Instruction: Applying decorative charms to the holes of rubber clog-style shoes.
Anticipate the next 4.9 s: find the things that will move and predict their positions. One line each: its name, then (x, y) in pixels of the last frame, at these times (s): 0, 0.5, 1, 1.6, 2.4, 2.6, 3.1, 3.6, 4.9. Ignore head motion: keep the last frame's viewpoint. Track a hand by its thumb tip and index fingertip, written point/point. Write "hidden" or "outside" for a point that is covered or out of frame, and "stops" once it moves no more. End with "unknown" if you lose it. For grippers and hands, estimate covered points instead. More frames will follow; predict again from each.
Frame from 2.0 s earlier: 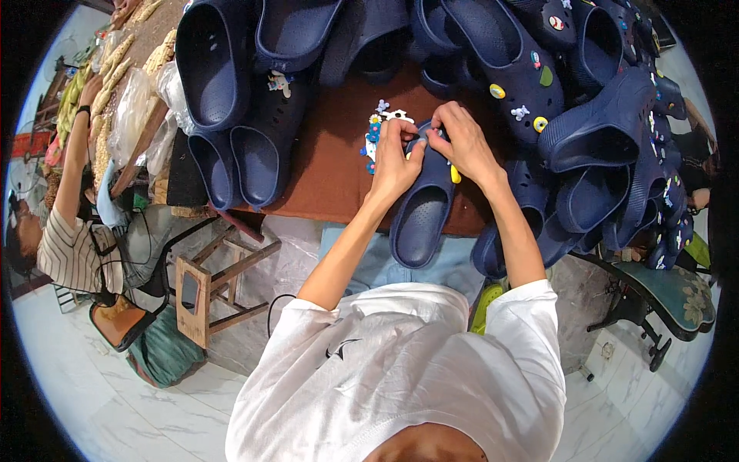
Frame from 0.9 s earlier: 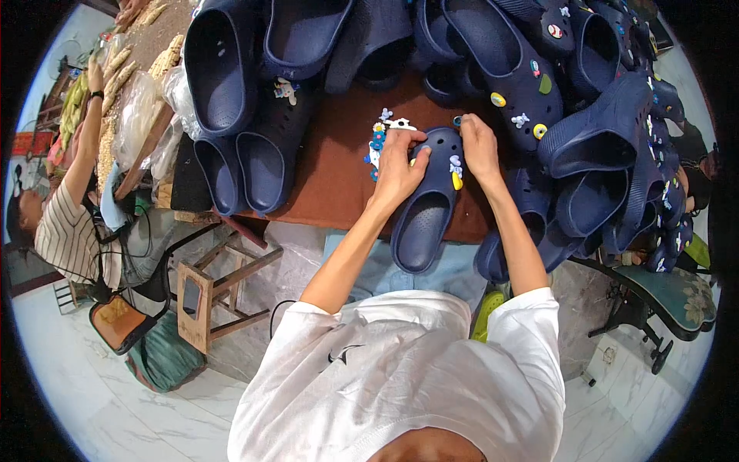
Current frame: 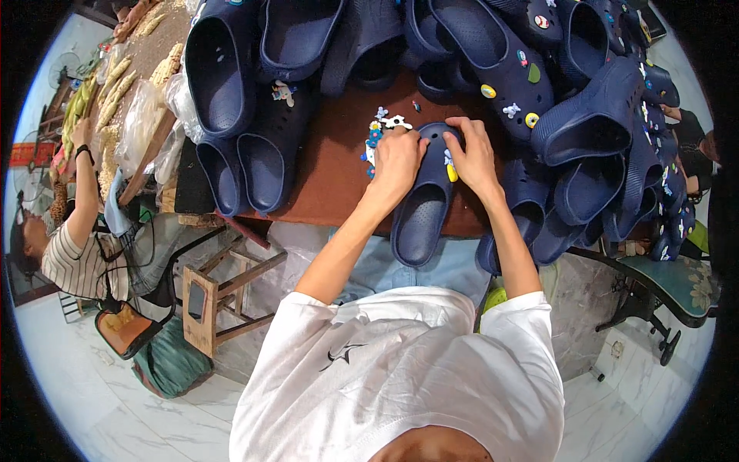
yellow ring charm: (451, 172) (451, 172) (451, 172) (451, 172) hidden hidden hidden (456, 177) (407, 139)
left hand: (426, 141)/(415, 139) (412, 134)/(408, 135) (386, 133)/(389, 127) (389, 132)/(388, 130) (408, 156)/(394, 158) (407, 155)/(396, 155) (406, 154)/(398, 152) (406, 153)/(395, 154) (417, 168)/(401, 175)
right hand: (448, 133)/(451, 122) (443, 148)/(465, 142) (446, 146)/(459, 140) (454, 115)/(454, 115) (438, 166)/(457, 160) (440, 164)/(456, 159) (450, 166)/(454, 157) (464, 165)/(460, 160) (446, 161)/(455, 151)

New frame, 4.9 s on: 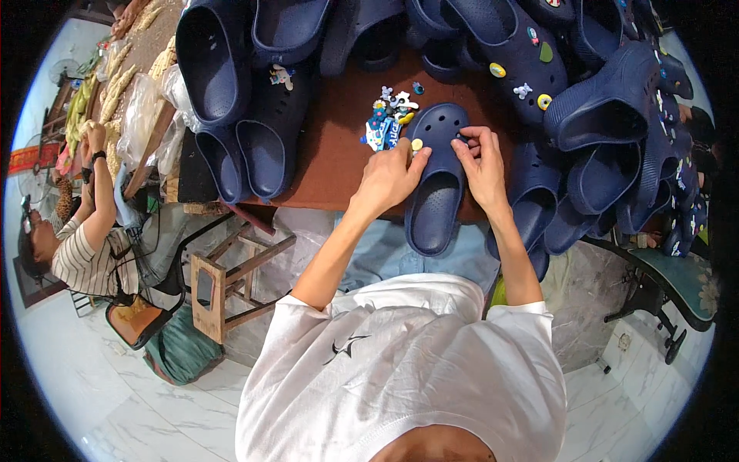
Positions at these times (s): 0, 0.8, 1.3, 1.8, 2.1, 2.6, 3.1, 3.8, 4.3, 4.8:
pale blue figure charm: (461, 139) (439, 118) (424, 105) stops
pale yellow round charm: (417, 144) (415, 142) (428, 145) (428, 145) (428, 145) (429, 144) hidden hidden hidden (432, 140)
left hand: (423, 150)/(406, 158) (417, 150)/(407, 152) (429, 163)/(412, 166) (421, 173)/(416, 163) (433, 181)/(423, 161) (430, 156)/(417, 153) (432, 137)/(417, 147) (426, 142)/(419, 143) (427, 147)/(417, 150) (425, 193)/(411, 151)
right hand: (453, 143)/(463, 133) (466, 136)/(469, 132) (430, 92)/(429, 88) (461, 137)/(465, 123) (448, 181)/(468, 145) stops

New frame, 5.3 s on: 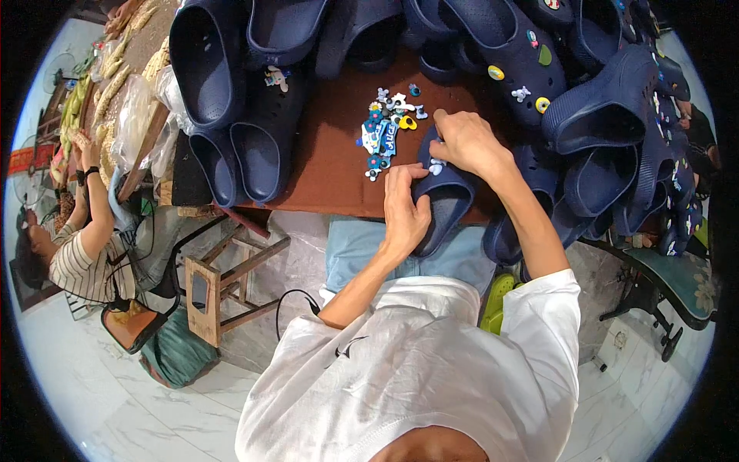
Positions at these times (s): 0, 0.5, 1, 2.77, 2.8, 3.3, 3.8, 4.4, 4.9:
pale blue bunny charm: (436, 166) (436, 166) (436, 166) hidden hidden hidden (438, 128) hidden hidden
left hand: (418, 197)/(420, 174) (414, 193)/(417, 173) (410, 187)/(413, 170) (422, 181)/(415, 170) stops
right hand: (435, 143)/(445, 128) (434, 150)/(433, 143) (420, 143)/(434, 141) (415, 158)/(431, 153) (413, 156)/(429, 151) (409, 148)/(431, 149) (422, 94)/(434, 112) (411, 92)/(414, 90) (410, 99)/(410, 89)

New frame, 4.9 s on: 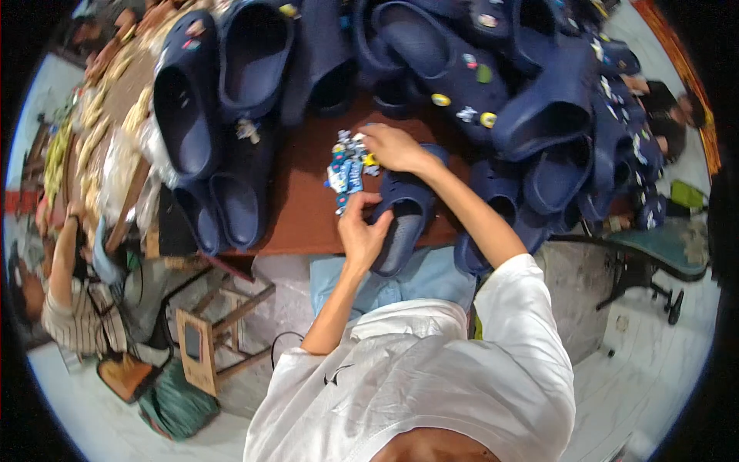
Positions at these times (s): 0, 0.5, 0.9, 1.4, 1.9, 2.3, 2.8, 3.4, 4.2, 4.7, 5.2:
navy clog with few or no charms: (406, 210) (389, 198) (414, 204) (424, 204) (443, 204) (443, 195) (430, 226) (430, 226) (430, 226) (430, 226) (450, 239)
navy clog with blue flower charms: (614, 187) (614, 187) (614, 187) (603, 186) (605, 191) (610, 202) (612, 224) (464, 193) (327, 226) (364, 216) (359, 216)
left hand: (386, 211)/(377, 201) (368, 202)/(363, 196) (399, 204)/(392, 199) (414, 209)/(406, 195) (453, 221)/(459, 205) (452, 223)/(459, 209) (446, 224)/(451, 210) (422, 256)/(393, 194) (325, 274)/(286, 224) (354, 267)/(321, 207) (348, 266)/(318, 206)
right hand: (367, 138)/(366, 129) (468, 214)/(464, 206) (530, 251)/(537, 246) (587, 193)/(589, 200) (579, 210)/(590, 204) (581, 221)/(586, 215) (580, 247)/(588, 243) (463, 281)/(484, 239) (434, 226)/(443, 206) (456, 209)/(462, 189) (487, 215)/(479, 198)

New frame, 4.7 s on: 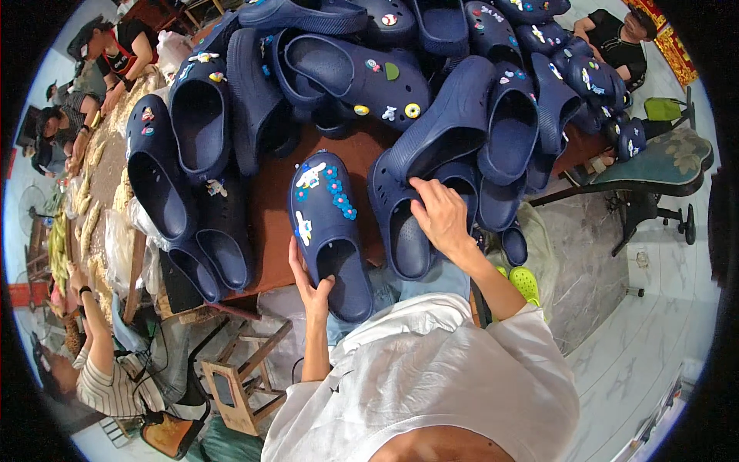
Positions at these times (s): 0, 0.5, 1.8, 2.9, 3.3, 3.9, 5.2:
navy clog with few or no charms: (398, 217) (418, 233) (571, 171) (595, 154) stops
navy clog with blue flower charms: (330, 233) (328, 235) (376, 220) (400, 239) stops
navy clog with white character and yellow charms: (554, 102) (554, 102) (554, 102) (555, 105) (572, 109) (593, 110) (475, 60)
navy clog with thick ribbed sole: (445, 119) (445, 119) (445, 119) (466, 121) (465, 121) (467, 119) (524, 118)
left hand: (335, 281)/(296, 236) (331, 281)/(293, 236) (364, 239)/(339, 207) (405, 189)/(386, 149) (397, 170)/(384, 140) (388, 166)/(372, 143) (409, 118)/(421, 112)
right hand: (416, 203)/(415, 183) (445, 201)/(431, 186) (586, 163)/(591, 160) (534, 144)/(557, 133) (575, 146)/(579, 145) (592, 152)/(601, 149) (435, 140)/(436, 113)

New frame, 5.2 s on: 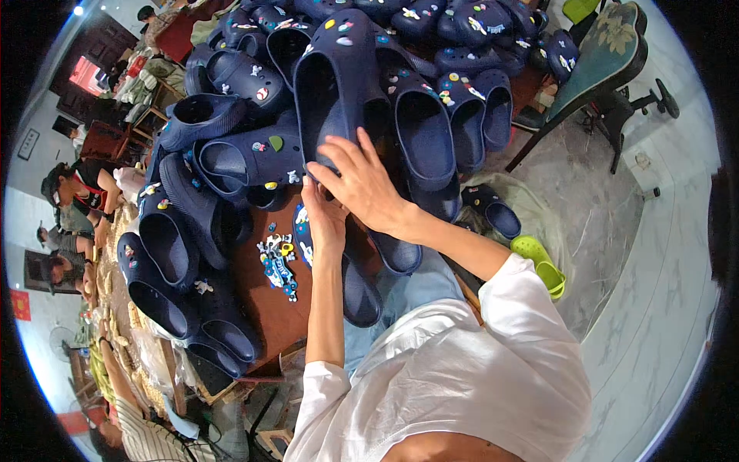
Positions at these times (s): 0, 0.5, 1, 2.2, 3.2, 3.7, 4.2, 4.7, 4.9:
navy clog with white character and yellow charms: (337, 90) (343, 108) (342, 109) (373, 122) stops
navy clog with small blue and red charms: (420, 127) (431, 130) (451, 100) (437, 100) (438, 89) (447, 95) (462, 110) stops
navy clog with white and round yellow charms: (464, 121) (464, 121) (464, 121) (464, 121) (461, 133) (502, 123) (529, 122) (531, 126) (538, 125)
left hand: (305, 176)/(321, 161) (314, 175)/(329, 167) (308, 174)/(330, 167) (333, 196)/(302, 193) (430, 148)/(427, 141) (448, 146)/(451, 137) (463, 154)/(466, 144) (477, 169)/(472, 159) (469, 167)/(467, 157)
right hand: (330, 185)/(317, 163) (447, 164)/(464, 140) (489, 125)/(481, 115) (472, 143)/(497, 131) (476, 128)/(484, 119) (511, 135)/(519, 133) (529, 142)/(538, 147) (532, 151)/(538, 158) (537, 153)/(543, 160)

